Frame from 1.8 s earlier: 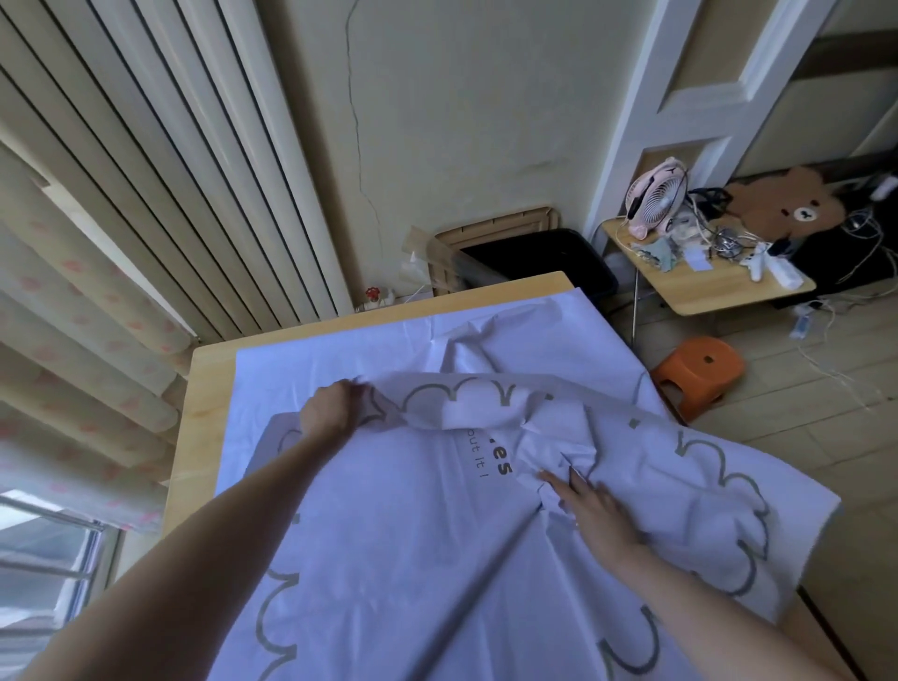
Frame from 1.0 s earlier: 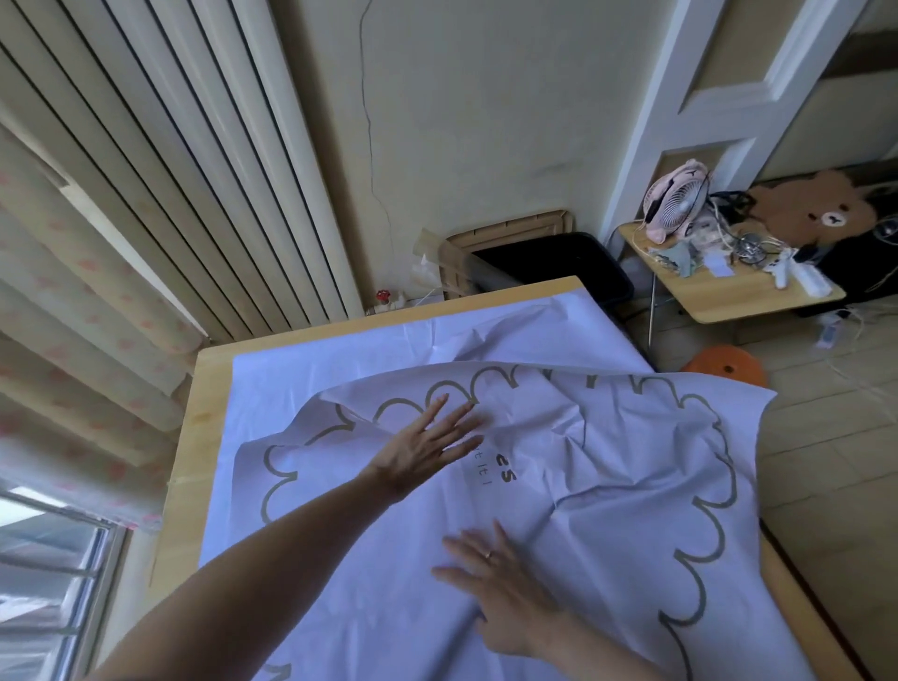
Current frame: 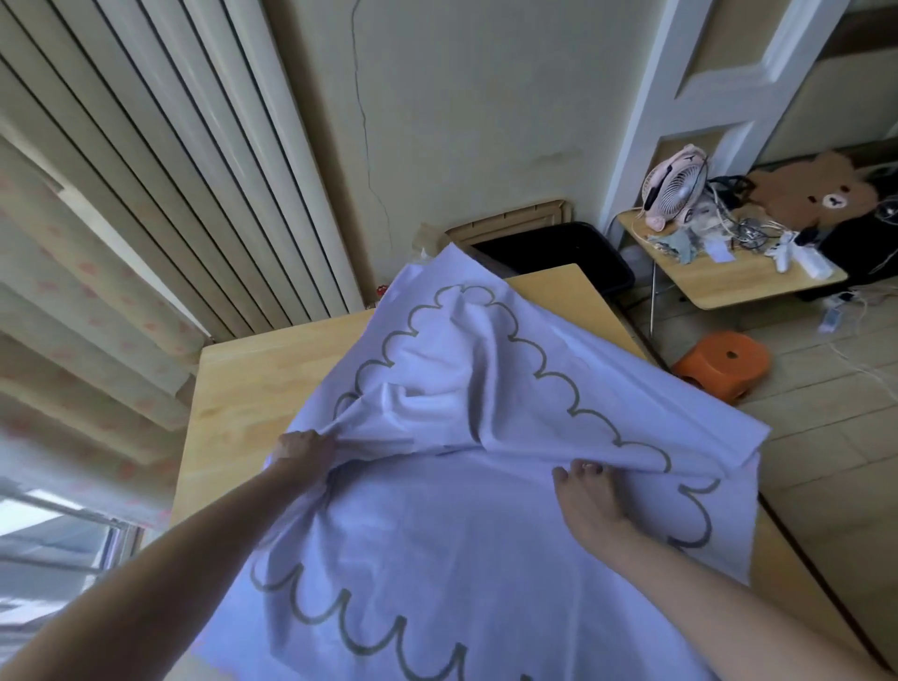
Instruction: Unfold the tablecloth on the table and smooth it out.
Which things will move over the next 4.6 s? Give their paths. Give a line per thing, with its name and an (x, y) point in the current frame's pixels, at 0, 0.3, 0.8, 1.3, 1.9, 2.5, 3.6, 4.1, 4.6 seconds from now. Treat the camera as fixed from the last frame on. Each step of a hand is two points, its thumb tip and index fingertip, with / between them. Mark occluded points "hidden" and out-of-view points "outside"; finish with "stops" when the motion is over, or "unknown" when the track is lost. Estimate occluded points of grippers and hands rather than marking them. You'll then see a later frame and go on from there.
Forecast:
white printed tablecloth: (477, 477) (464, 504) (465, 501) (453, 500) (461, 491) (474, 457) (490, 420) (465, 422) (439, 447)
left hand: (327, 456)/(334, 426) (317, 540)/(315, 533) (424, 476)/(422, 492) (259, 395)/(258, 396) (413, 409)/(403, 365) (481, 401)/(474, 362) (429, 222)/(416, 229) (311, 253)/(295, 260) (286, 313)/(286, 284)
right hand: (582, 532)/(577, 494) (549, 512)/(537, 455) (584, 544)/(585, 517) (631, 468)/(611, 449) (548, 393)/(535, 363) (582, 452)/(567, 434) (613, 361)/(665, 333) (654, 361)/(669, 371) (621, 365)/(621, 355)

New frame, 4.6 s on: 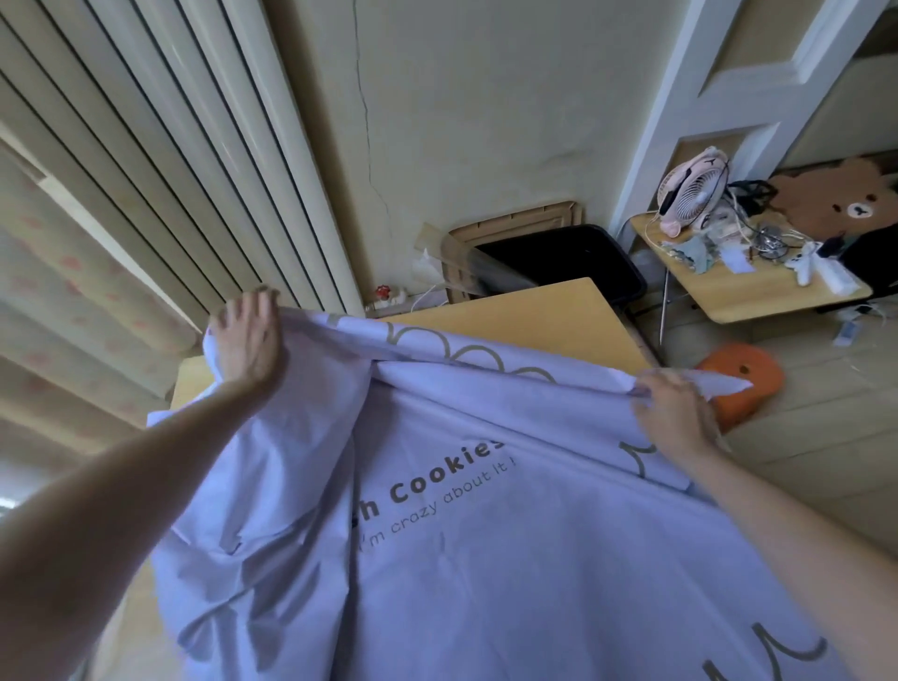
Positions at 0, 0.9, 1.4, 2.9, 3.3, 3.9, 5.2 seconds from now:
white printed tablecloth: (435, 491) (408, 450) (408, 469) (407, 448) (406, 456) (445, 435) (445, 459)
left hand: (268, 335)/(269, 302) (318, 369)/(335, 336) (207, 379)/(197, 357) (393, 383)/(375, 353) (324, 445)/(334, 411) (268, 433)/(270, 430) (395, 380)/(397, 357)
right hand: (641, 402)/(641, 390) (478, 412)/(460, 395) (605, 383)/(595, 384) (471, 385)/(496, 356) (489, 378)/(496, 376) (569, 197)/(568, 199) (499, 496)/(499, 484)

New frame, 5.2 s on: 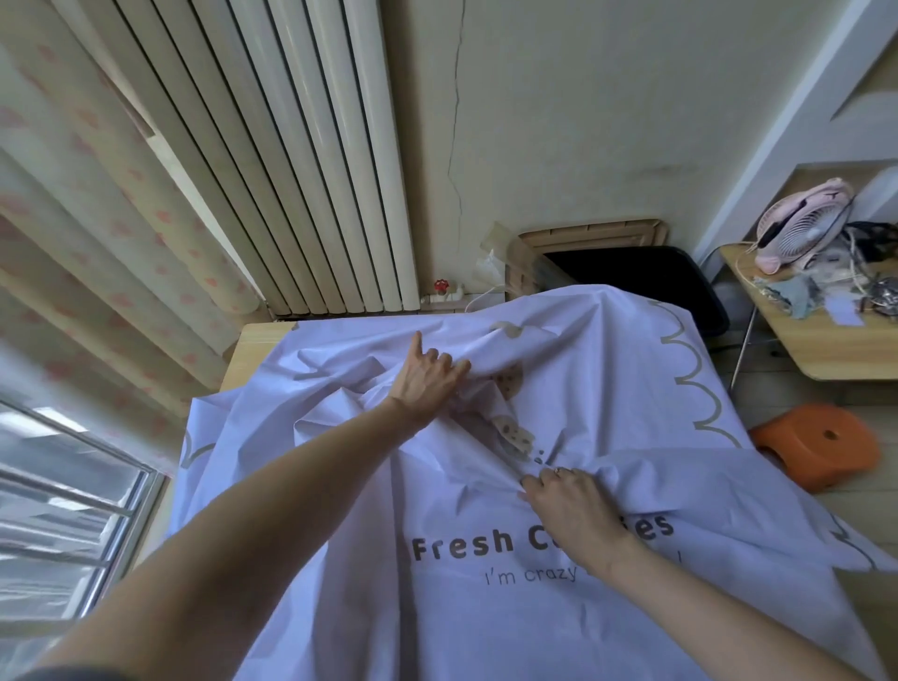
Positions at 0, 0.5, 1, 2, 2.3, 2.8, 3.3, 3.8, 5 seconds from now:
white printed tablecloth: (491, 477) (496, 471) (511, 478) (556, 457) (558, 454) (516, 461) (479, 462) (498, 463) (461, 479)
left hand: (450, 383)/(456, 359) (386, 327)/(382, 332) (513, 378)/(513, 342) (593, 300)/(603, 292) (480, 272)/(477, 265) (433, 343)/(390, 309) (381, 453)/(386, 423) (373, 452)/(376, 460) (162, 490)/(165, 484)
right hand: (543, 530)/(547, 518) (587, 487)/(606, 518) (627, 479)/(632, 472) (688, 505)/(705, 548) (716, 543)/(739, 544) (668, 425)/(674, 415) (547, 372)/(576, 336) (665, 276)/(667, 284) (516, 490)/(501, 442)

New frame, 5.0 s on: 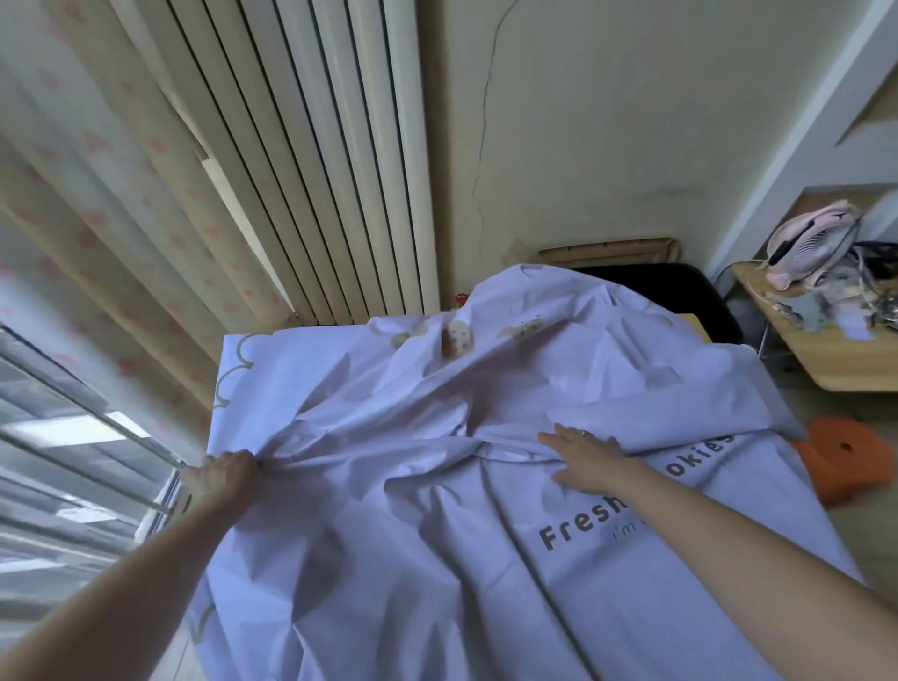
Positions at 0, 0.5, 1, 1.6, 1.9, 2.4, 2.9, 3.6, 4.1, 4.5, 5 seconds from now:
white printed tablecloth: (505, 463) (506, 483) (508, 493) (521, 547) (531, 564) (541, 587) (528, 593) (526, 624) (535, 634) (530, 666) (530, 673)
left hand: (242, 466)/(241, 464) (293, 573)/(284, 539) (248, 504)/(261, 492) outside outside outside outside outside outside outside outside
right hand: (556, 474)/(539, 432) (575, 506)/(577, 487) (610, 456)/(601, 453) (624, 650)/(589, 602) outside/(608, 633) outside/(606, 646) outside outside outside outside (380, 666)/outside

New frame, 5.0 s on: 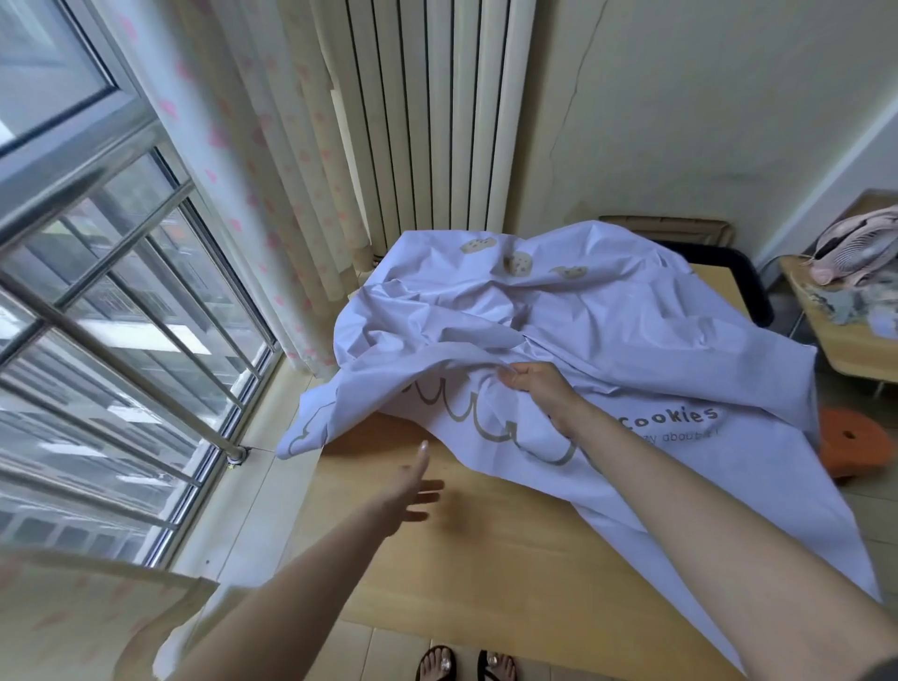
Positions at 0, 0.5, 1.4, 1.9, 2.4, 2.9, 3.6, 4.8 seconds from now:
white printed tablecloth: (582, 379) (591, 393) (519, 415) (506, 411) (501, 411) (504, 412) (536, 415) (556, 419)
left hand: (427, 443)/(434, 472) (411, 454)/(415, 464) (322, 563)/(302, 568) (286, 529)/(292, 533) (210, 650)/(215, 654) (268, 591)/(233, 572) (401, 653)/(348, 566) (457, 551)/(435, 483)
right hand: (494, 373)/(488, 380) (483, 419)/(485, 370) (394, 520)/(388, 489) (328, 477)/(305, 465) (350, 463)/(344, 471) (373, 512)/(352, 463) (456, 635)/(461, 538) (581, 540)/(600, 501)

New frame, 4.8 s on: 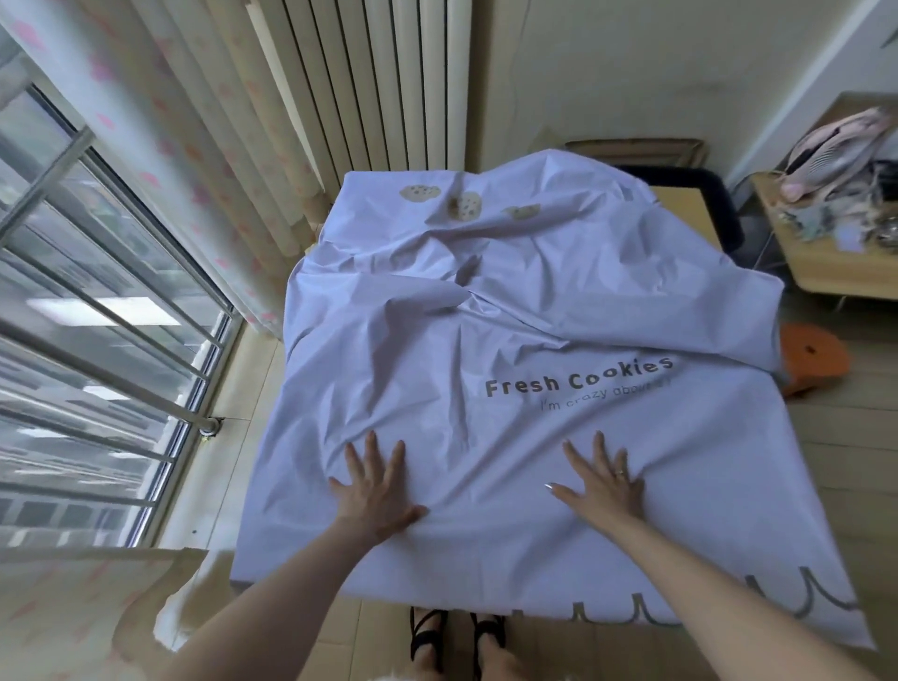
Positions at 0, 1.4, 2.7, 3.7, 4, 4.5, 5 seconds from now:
white printed tablecloth: (519, 365) (518, 379) (546, 345) (548, 282) (559, 256) (545, 264) (532, 277)
left hand: (425, 506)/(399, 442) (347, 532)/(319, 468) (533, 308)/(525, 274) (530, 235)/(519, 211) (502, 148)/(499, 155) (499, 188)/(486, 161) (537, 262)/(508, 263)
right hand: (549, 483)/(568, 443) (457, 560)/(474, 502) (663, 317)/(663, 300) (706, 237)/(711, 241) (723, 141)/(726, 147) (640, 162)/(644, 137) (626, 269)/(619, 266)

